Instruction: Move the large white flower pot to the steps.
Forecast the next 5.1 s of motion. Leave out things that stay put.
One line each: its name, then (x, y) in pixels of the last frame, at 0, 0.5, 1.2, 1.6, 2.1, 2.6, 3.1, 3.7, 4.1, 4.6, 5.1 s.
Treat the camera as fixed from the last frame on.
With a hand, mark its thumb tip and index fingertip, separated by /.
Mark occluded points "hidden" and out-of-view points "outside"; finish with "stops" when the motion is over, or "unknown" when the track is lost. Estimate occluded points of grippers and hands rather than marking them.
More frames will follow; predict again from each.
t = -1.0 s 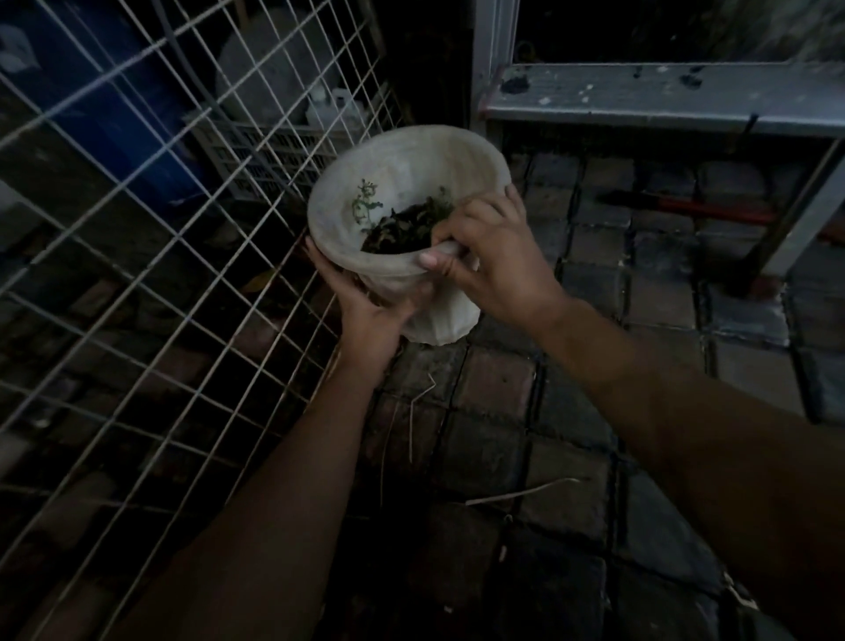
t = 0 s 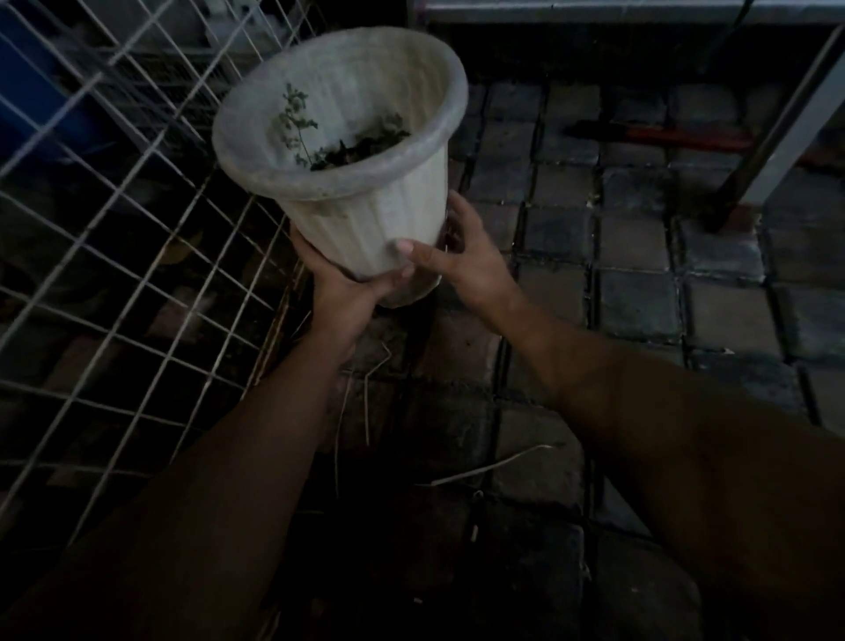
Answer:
large white ribbed flower pot: (359, 178) (357, 179) outside hidden hidden hidden hidden hidden hidden hidden hidden
left hand: (413, 266)/(295, 225) (404, 278)/(306, 228) (360, 130)/(233, 74) unknown
right hand: (398, 247)/(442, 194) (401, 257)/(437, 192) (341, 76)/(438, 7) unknown

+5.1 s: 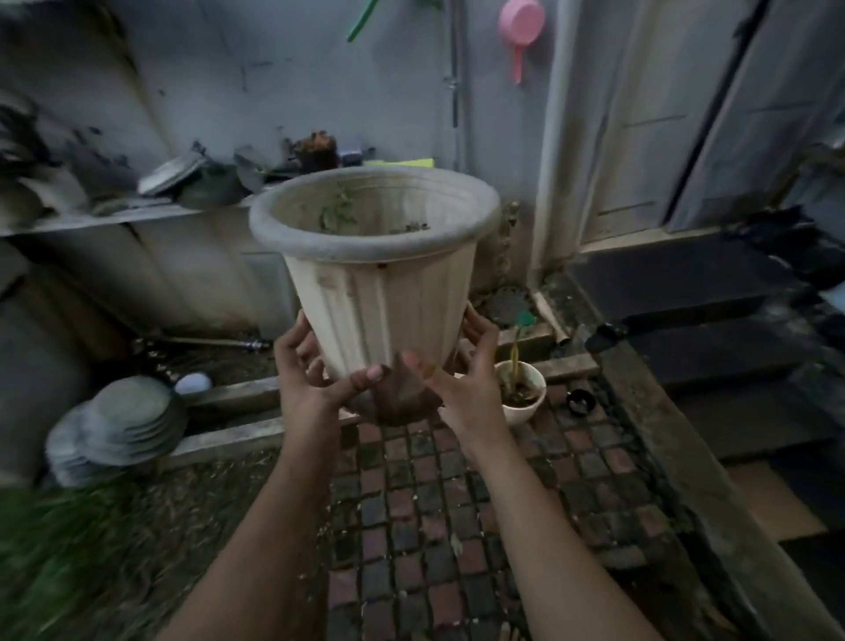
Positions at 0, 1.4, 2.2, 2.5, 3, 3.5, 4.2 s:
large white ribbed flower pot: (380, 293) (391, 402) (387, 409) stops
left hand: (378, 373)/(311, 316) (393, 422)/(377, 404) (388, 434)/(372, 413) (389, 437)/(372, 418) (359, 408)/(355, 394) (354, 405)/(357, 386) (358, 416)/(347, 402)
right hand: (401, 355)/(457, 303) (401, 416)/(414, 396) (397, 421)/(406, 410) (396, 425)/(406, 412) (404, 411)/(408, 402) (392, 412)/(405, 402) (400, 402)/(406, 395)

